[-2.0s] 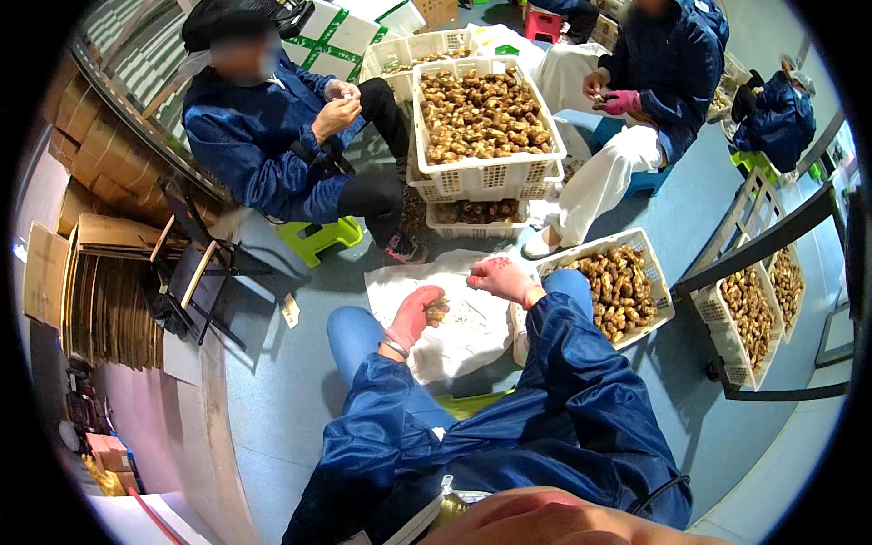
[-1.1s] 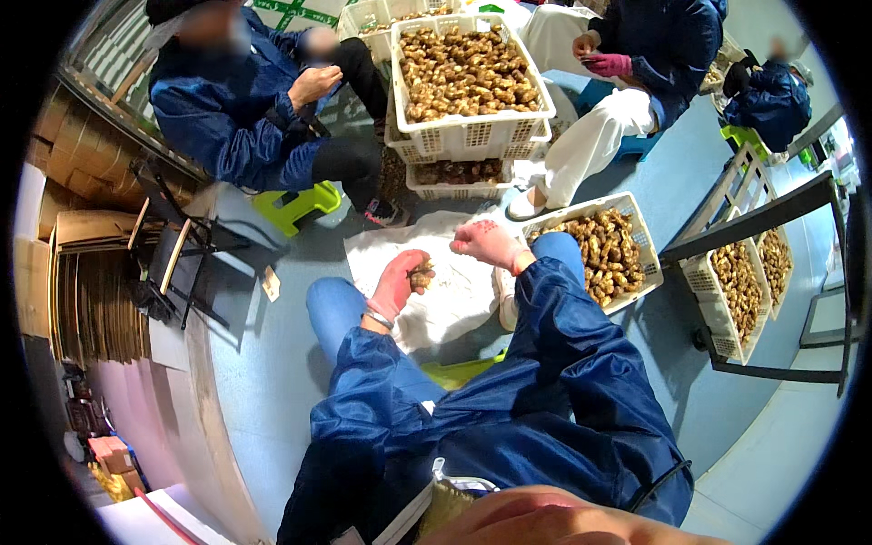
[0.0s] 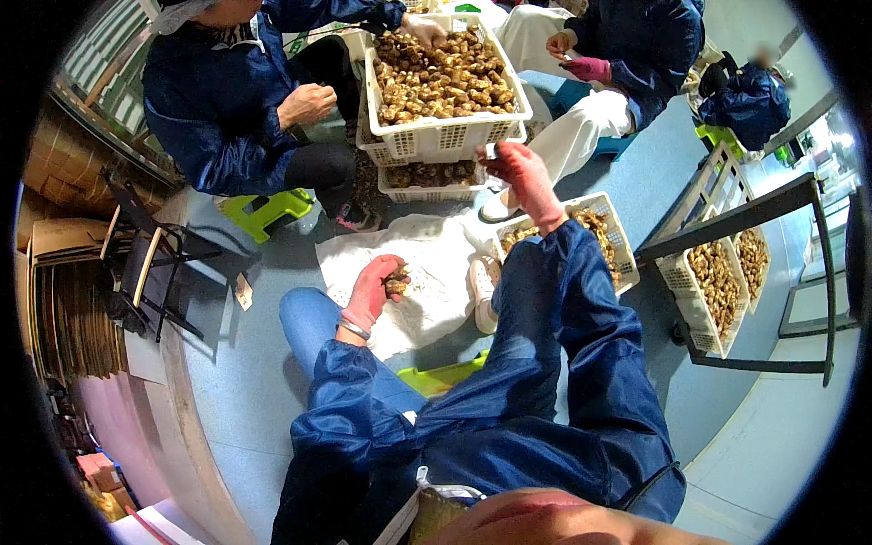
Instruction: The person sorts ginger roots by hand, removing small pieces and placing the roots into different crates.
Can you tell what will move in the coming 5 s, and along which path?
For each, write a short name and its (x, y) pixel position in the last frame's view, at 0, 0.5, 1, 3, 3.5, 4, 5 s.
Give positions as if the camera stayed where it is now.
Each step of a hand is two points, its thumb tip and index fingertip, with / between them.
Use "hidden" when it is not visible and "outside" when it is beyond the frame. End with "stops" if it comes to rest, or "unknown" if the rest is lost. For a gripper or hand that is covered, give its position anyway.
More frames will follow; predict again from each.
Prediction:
white plastic crate with green label: hidden hidden hidden hidden (201, 422) (248, 369) (242, 320)
small knobby ginger pieces: (396, 282) (398, 280) (389, 253) (217, 434) (309, 476) (295, 431) hidden
small metal scraper blade: (490, 151) (535, 60) hidden hidden hidden hidden (438, 184)
left hand: (391, 261)/(403, 262) (390, 262)/(403, 264) (380, 232)/(395, 237) (208, 390)/(216, 375) (306, 473)/(298, 467) (280, 438)/(282, 429) (417, 121)/(405, 94)
right hand: (504, 142)/(491, 144) (547, 54)/(535, 53) outside unknown

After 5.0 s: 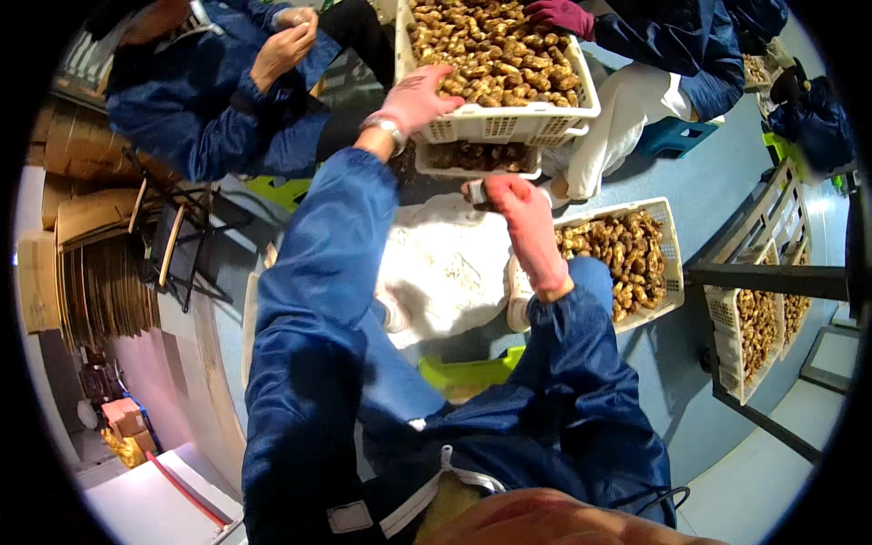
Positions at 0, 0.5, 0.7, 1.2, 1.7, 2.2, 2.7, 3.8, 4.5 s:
handful of brown ginger roots: hidden hidden hidden (453, 76) (422, 43) (432, 100) (408, 240) (409, 260) (423, 263)
small metal scraper blade: (477, 192) (481, 195) (488, 187) (489, 187) (498, 176) (510, 156) (450, 216) (441, 252) (441, 254)
left hand: (459, 102)/(446, 67) (485, 93)/(465, 61) (488, 93)/(465, 64) (464, 61)/(456, 64) (403, 28)/(423, 29) (408, 86)/(436, 83) (390, 242)/(404, 222) (410, 260)/(411, 240) (412, 256)/(422, 238)
right hand: (488, 183)/(475, 188) (498, 188)/(482, 188) (494, 183)/(481, 180) (500, 184)/(488, 181) (510, 174)/(501, 174) (522, 155)/(505, 153) (463, 210)/(443, 214) (450, 247)/(445, 250) (443, 256)/(439, 246)

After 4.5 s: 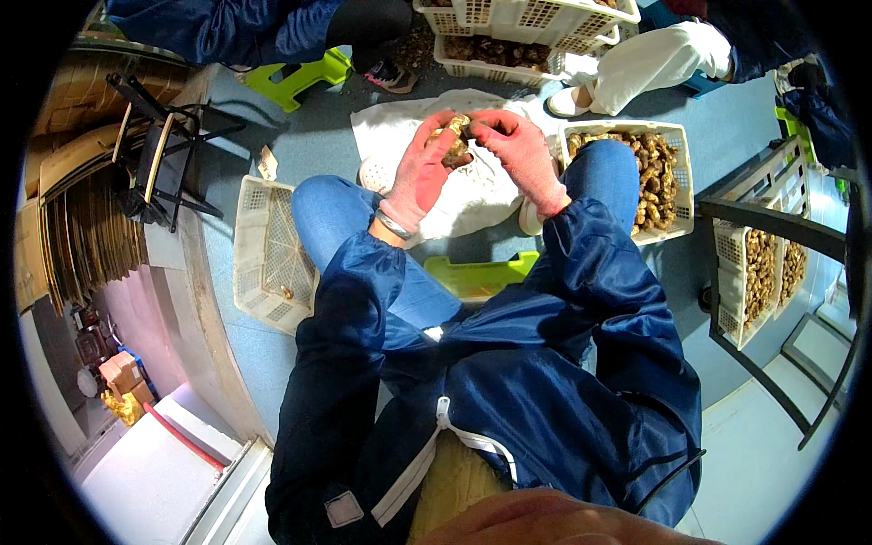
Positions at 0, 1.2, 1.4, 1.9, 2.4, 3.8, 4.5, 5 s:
handful of brown ginger roots: (452, 139) (455, 148) (450, 150) (450, 157) (450, 159) (447, 160) stops
small metal scraper blade: (473, 129) (481, 134) (476, 138) (482, 135) (484, 137) (470, 152) stops
left hand: (442, 129)/(451, 114) (461, 149)/(466, 129) (459, 152)/(464, 131) (459, 159)/(467, 141) (464, 171)/(467, 142) (461, 174)/(459, 145) stops
right hand: (477, 130)/(471, 122) (488, 127)/(484, 130) (482, 140)/(482, 137) (485, 137)/(486, 139) (484, 139)/(488, 141) (477, 147)/(477, 142) stops

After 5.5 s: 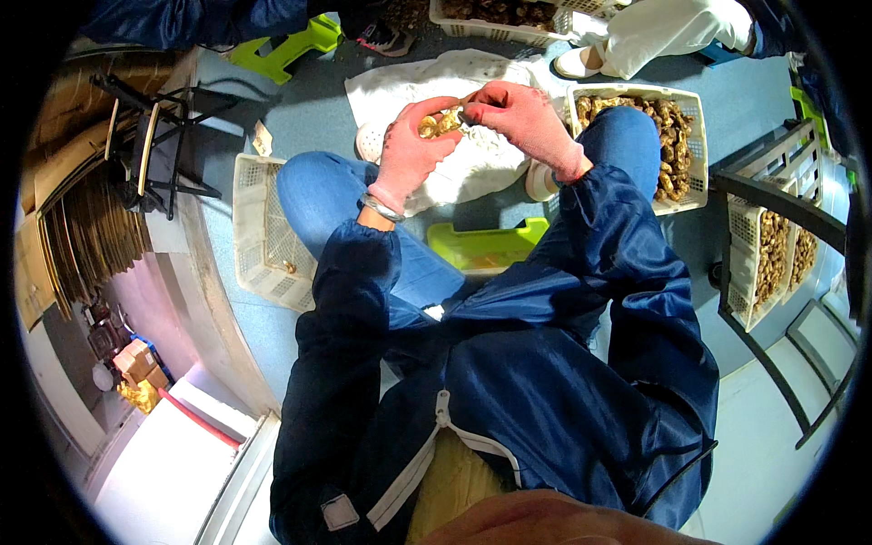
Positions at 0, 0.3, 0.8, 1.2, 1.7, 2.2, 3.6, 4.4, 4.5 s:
small metal scraper blade: (466, 116) (475, 111) (470, 113) (485, 100) (475, 122) (473, 121) (470, 129) (479, 112) (480, 110)
left hand: (459, 135)/(453, 103) (464, 135)/(459, 100) (462, 133)/(458, 96) (465, 122)/(466, 94) (463, 131)/(466, 108) (464, 138)/(468, 117) stops
right hand: (474, 112)/(474, 109) (480, 107)/(481, 112) (478, 107)/(475, 109) (491, 92)/(487, 102) (484, 119)/(483, 117) (478, 115)/(473, 112) (477, 118)/(475, 119) (483, 109)/(478, 110) (485, 104)/(478, 107)

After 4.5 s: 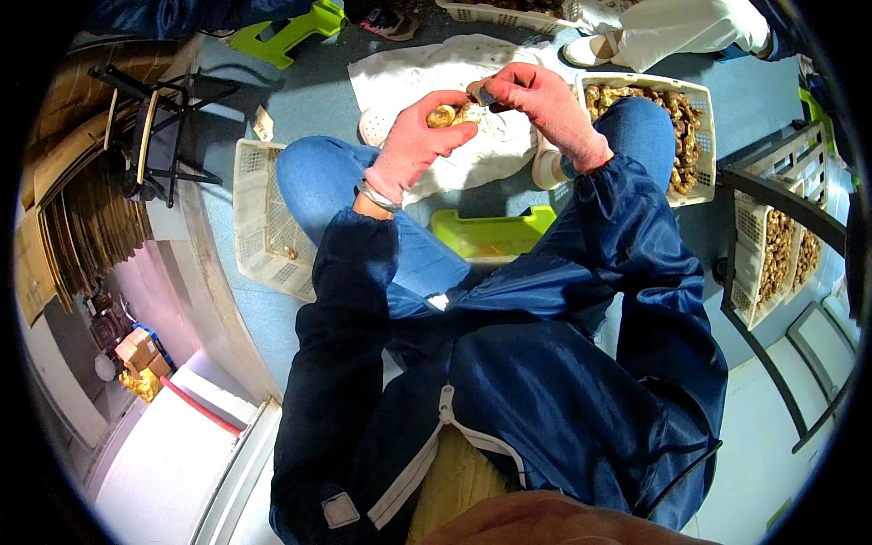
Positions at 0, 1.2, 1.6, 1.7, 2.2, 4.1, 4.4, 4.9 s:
small metal scraper blade: (485, 95) (469, 110) (478, 102) (475, 105) (479, 97) (475, 98) (485, 90) (486, 91)
left hand: (474, 128)/(471, 104) (470, 127)/(460, 95) (470, 124)/(459, 91) (468, 123)/(458, 89) (461, 108)/(464, 89) (468, 124)/(469, 100) (464, 123)/(464, 94) (463, 122)/(463, 93)
right hand: (491, 89)/(483, 93) (478, 106)/(478, 104) (487, 94)/(485, 99) (484, 97)/(483, 102) (490, 93)/(483, 87) (481, 98)/(484, 94) (488, 90)/(483, 80) (486, 92)/(481, 77)

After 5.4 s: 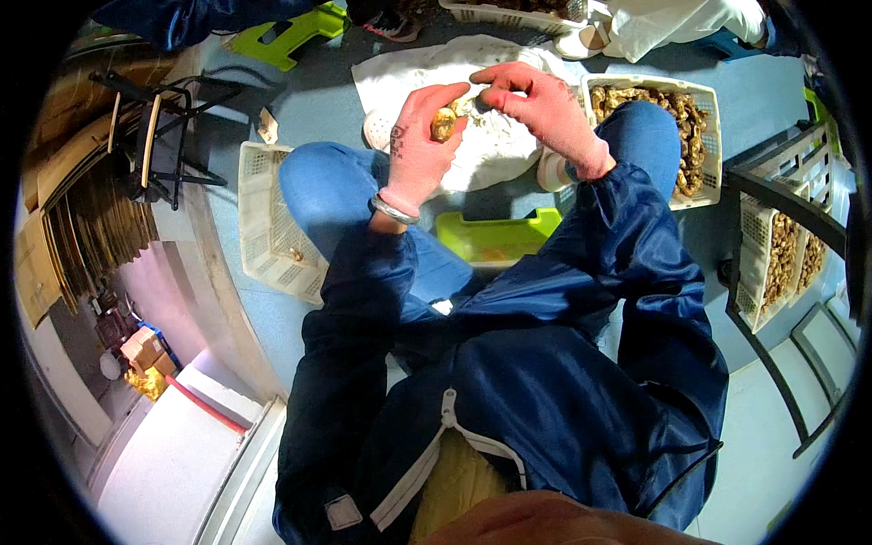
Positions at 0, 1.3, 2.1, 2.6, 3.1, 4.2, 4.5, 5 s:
handful of brown ginger roots: (446, 121) (441, 119) (438, 117) (414, 115) (289, 234) (437, 97) (451, 128) (449, 113)
small metal scraper blade: (482, 102) (486, 97) (491, 87) (490, 78) (514, 82) (474, 89) (474, 94) (471, 103)
left hand: (461, 124)/(464, 88) (463, 121)/(460, 88) (460, 117)/(463, 92) (417, 98)/(426, 76) (286, 227)/(280, 223) (469, 104)/(466, 70) (460, 98)/(472, 75) (426, 75)/(473, 80)
right hand: (491, 97)/(485, 84) (492, 93)/(484, 81) (498, 82)/(486, 71) (503, 74)/(494, 72) (518, 76)/(512, 76) (487, 88)/(480, 91) (481, 89)/(478, 93) (479, 104)/(471, 97)

